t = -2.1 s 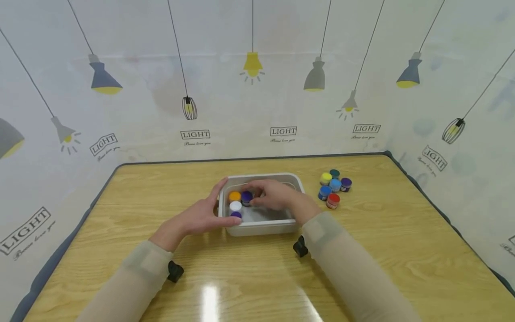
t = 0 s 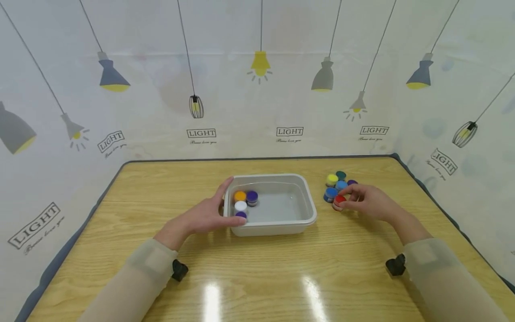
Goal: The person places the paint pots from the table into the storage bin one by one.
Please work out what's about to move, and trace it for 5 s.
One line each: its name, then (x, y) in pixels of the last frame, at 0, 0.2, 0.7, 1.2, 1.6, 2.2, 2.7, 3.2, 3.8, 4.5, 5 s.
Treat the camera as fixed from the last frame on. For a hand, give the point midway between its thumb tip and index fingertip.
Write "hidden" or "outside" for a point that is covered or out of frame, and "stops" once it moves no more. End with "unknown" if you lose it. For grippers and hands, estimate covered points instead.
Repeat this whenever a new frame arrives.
red paint pot: (340, 202) (340, 202) (340, 196) (317, 193) (291, 194) (264, 197) (255, 201) (253, 204) stops
right hand: (336, 200) (336, 200) (336, 196) (315, 193) (291, 194) (264, 196) (255, 199) (253, 203) stops

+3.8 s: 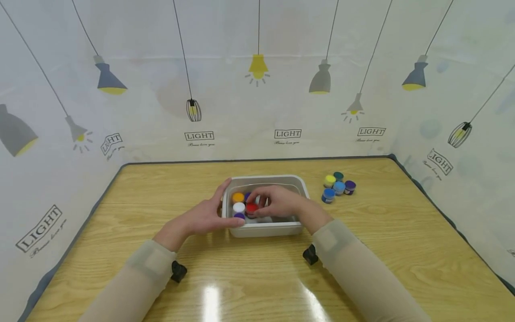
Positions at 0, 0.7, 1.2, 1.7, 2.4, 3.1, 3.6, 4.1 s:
right hand: (252, 208) (252, 206) (252, 206) (260, 194) (315, 191) (350, 187) stops

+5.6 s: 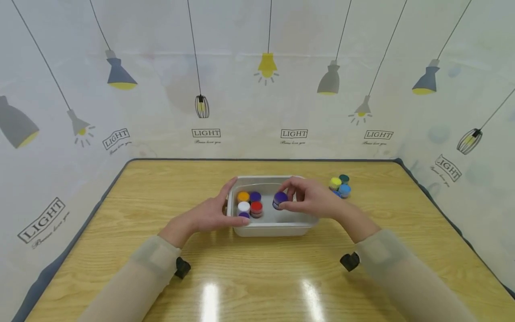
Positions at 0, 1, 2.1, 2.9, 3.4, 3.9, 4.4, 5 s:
purple paint pot: (280, 200) (258, 214) stops
right hand: (280, 199) (258, 212) (258, 215) (257, 215) (258, 208) (282, 187) (322, 188) (334, 193)

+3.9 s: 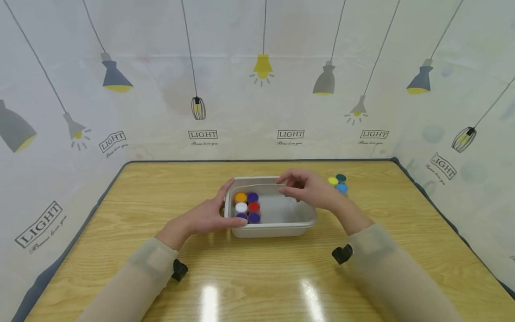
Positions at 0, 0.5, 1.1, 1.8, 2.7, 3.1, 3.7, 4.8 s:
blue paint pot: (330, 198) (330, 198) (330, 198) (331, 199) (325, 188) (304, 189) (272, 191) (268, 201)
right hand: (279, 187) (319, 188) (331, 193) (327, 195) (323, 187) (303, 189) (273, 190) (268, 199)

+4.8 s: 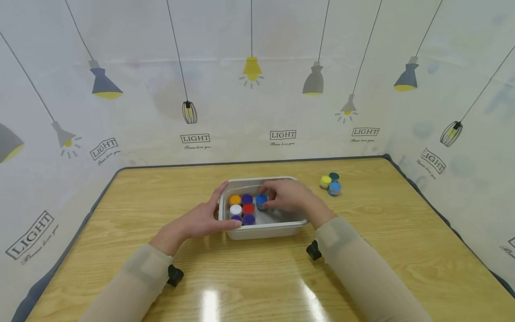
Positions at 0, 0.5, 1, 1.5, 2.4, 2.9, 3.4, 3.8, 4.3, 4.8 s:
right hand: (261, 199) (262, 198) (262, 198) (263, 202) (270, 186) (310, 184) (338, 186) (336, 185) (331, 186) (332, 188)

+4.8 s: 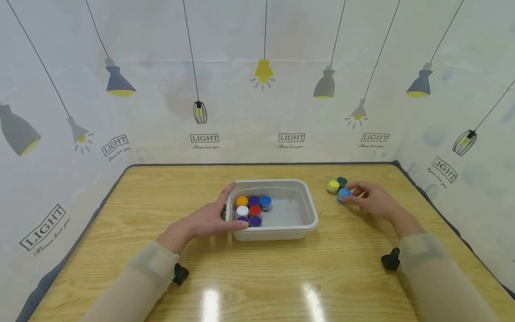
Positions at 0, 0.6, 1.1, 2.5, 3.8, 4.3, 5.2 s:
light blue paint pot: (344, 195) (327, 188) (296, 192) (268, 208) (268, 214) stops
right hand: (340, 192) (325, 187) (297, 191) (269, 205) (271, 210) (271, 210) (310, 189)

